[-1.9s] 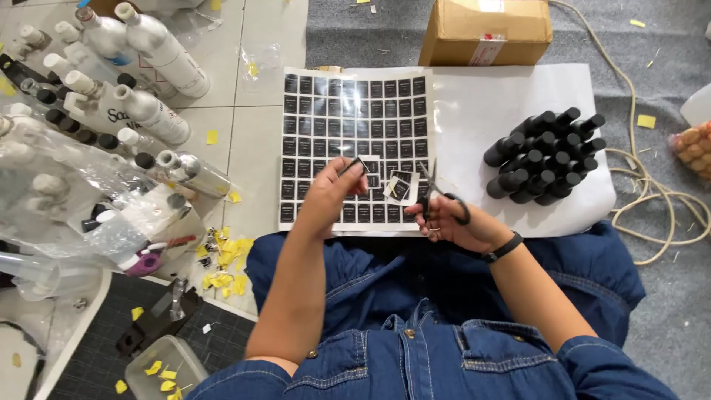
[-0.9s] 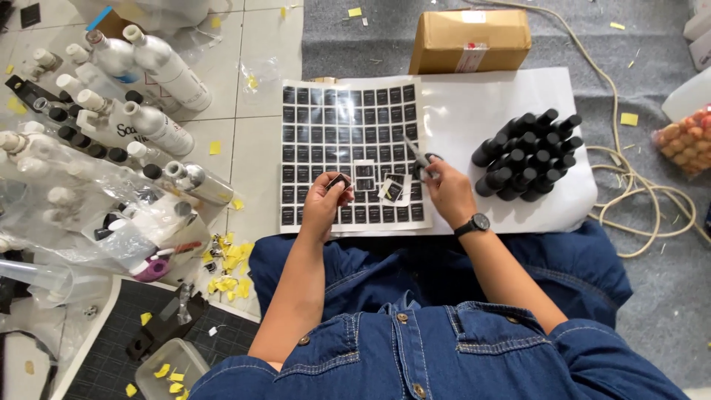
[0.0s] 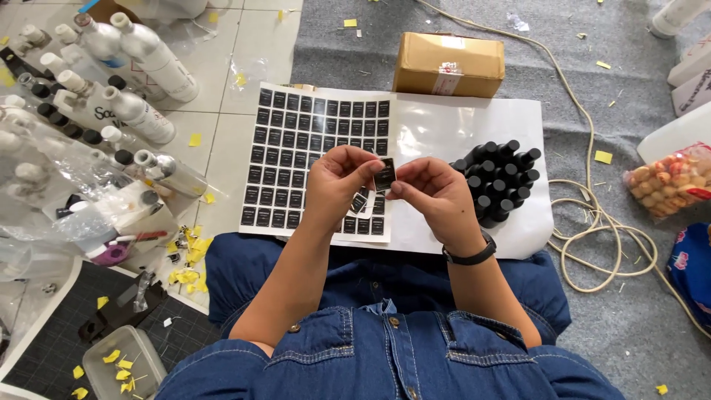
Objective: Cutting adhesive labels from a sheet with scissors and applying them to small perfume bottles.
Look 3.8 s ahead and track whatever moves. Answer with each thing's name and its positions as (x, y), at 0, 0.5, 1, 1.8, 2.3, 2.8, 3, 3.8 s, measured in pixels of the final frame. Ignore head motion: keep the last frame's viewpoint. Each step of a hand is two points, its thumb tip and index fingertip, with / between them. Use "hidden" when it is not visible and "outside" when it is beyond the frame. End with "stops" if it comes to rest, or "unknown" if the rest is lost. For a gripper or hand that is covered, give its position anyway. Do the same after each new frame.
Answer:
small black adhesive label: (384, 173) (394, 161) (391, 168) (386, 171) (386, 173) (386, 177) (384, 176) (387, 184)
left hand: (380, 164)/(374, 159) (392, 167)/(390, 162) (389, 168)/(389, 162) (391, 176)/(390, 170) (394, 179)/(387, 178) (396, 182)/(388, 186) (394, 181)/(384, 185) (397, 187)/(385, 194)
right hand: (394, 186)/(398, 172) (405, 167)/(407, 158) (418, 165)/(407, 164) (412, 180)/(407, 173) (397, 181)/(403, 173) (404, 181)/(401, 178) (398, 182)/(398, 177) (406, 184)/(400, 184)

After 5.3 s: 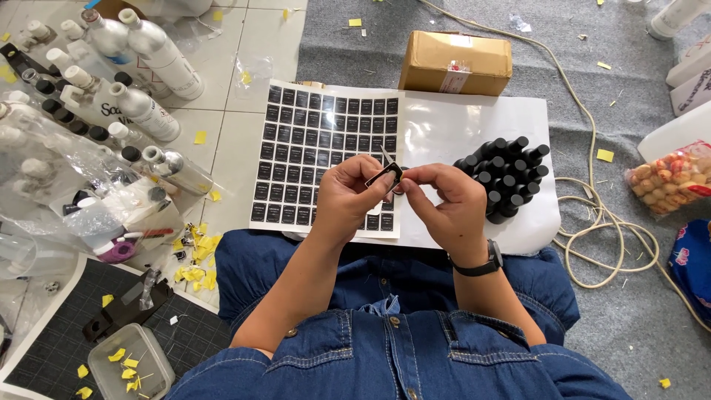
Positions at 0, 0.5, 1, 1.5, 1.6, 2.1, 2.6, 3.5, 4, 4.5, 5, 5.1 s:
left hand: (393, 176)/(382, 186) (392, 171)/(371, 160) (396, 183)/(394, 175) (398, 185)/(393, 178) (396, 185)/(393, 179) (395, 184)/(393, 179) (391, 179)/(388, 176) (395, 182)/(390, 179) (398, 184)/(390, 181) (397, 181)/(388, 178) stops

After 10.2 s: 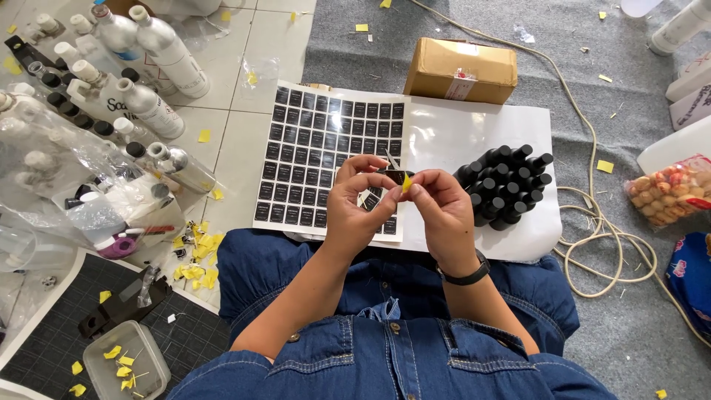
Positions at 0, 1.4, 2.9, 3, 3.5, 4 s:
small black adhesive label: (397, 178) (335, 183) (385, 202) (391, 203) (411, 204) (445, 192)
yellow label backing paper: (407, 183) (442, 221) (435, 270) (435, 270) hidden hidden
left hand: (402, 194)/(397, 191) (336, 187)/(333, 189) (383, 208)/(380, 209) (385, 206)/(385, 209) (397, 209)/(395, 209) (378, 204)/(376, 204)
right hand: (416, 186)/(412, 182) (433, 213)/(428, 208) (448, 230)/(405, 209) (448, 213)/(416, 197) (413, 209)/(419, 201) (441, 191)/(457, 189)

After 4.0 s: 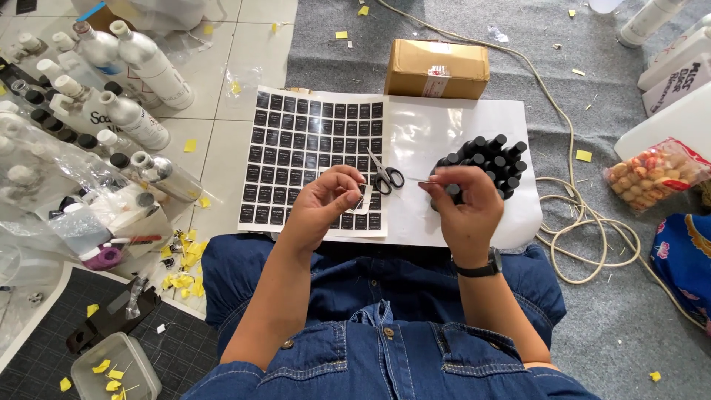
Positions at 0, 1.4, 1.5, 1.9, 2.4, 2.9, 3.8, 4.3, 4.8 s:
small black adhesive label: (420, 181) (380, 188) (378, 188) (385, 206) (444, 135) (442, 132) (397, 164) (383, 176) (379, 185)
small black perfume bottle: (446, 163) (446, 163) (446, 163) (446, 163) (442, 169) (440, 167) (367, 173) (370, 174) (373, 175)
left hand: (359, 197)/(358, 198) (368, 186)/(364, 189) (366, 186)/(361, 189) (378, 205)/(372, 206) (339, 191)/(336, 191) (347, 201)/(345, 199) (356, 169)/(375, 160) (348, 165)/(381, 162) (346, 166)/(383, 162)
right hand: (416, 181)/(431, 178) (376, 208)/(384, 207) (383, 203)/(393, 192) (392, 205)/(396, 199) (442, 164)/(446, 139) (444, 164)/(446, 134) (411, 175)/(415, 162) (402, 182)/(400, 173) (393, 184)/(394, 177)

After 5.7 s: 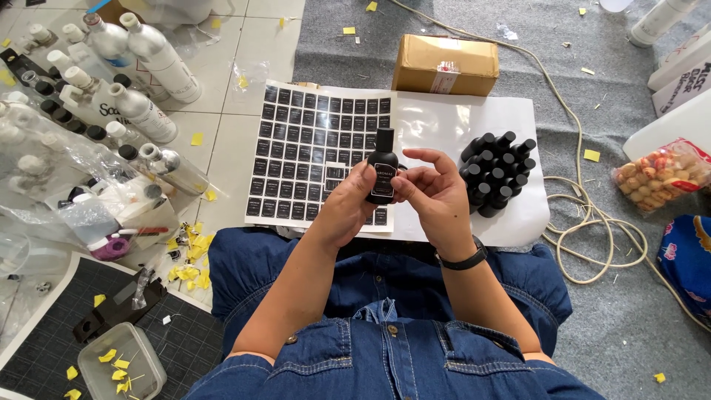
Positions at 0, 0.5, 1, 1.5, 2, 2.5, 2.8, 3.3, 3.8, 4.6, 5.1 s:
small black adhesive label: (383, 180) (383, 181) (390, 184) (387, 192) (386, 196) (384, 197) (383, 199) (375, 191) (381, 189) (385, 188) (385, 195)
small black perfume bottle: (381, 171) (382, 172) (389, 176) (388, 184) (386, 190) (385, 190) (384, 193) (375, 186) (381, 183) stops
left hand: (369, 166)/(393, 160) (381, 177)/(391, 159) (387, 183)/(396, 159) (384, 187)/(391, 165) (383, 186)/(386, 181) (384, 183)/(387, 180) (379, 182)/(383, 182) (363, 176)/(371, 176) (378, 181)/(374, 176) (381, 189)/(382, 165) (382, 198)/(382, 168)
right hand: (395, 180)/(407, 152) (395, 183)/(406, 157) (392, 186)/(404, 146) (396, 182)/(398, 163) (396, 188)/(396, 175) (401, 183)/(394, 175) (397, 183)/(390, 175) (375, 199)/(382, 166) (388, 202)/(390, 160) (396, 191)/(396, 161) (399, 194)/(395, 165)

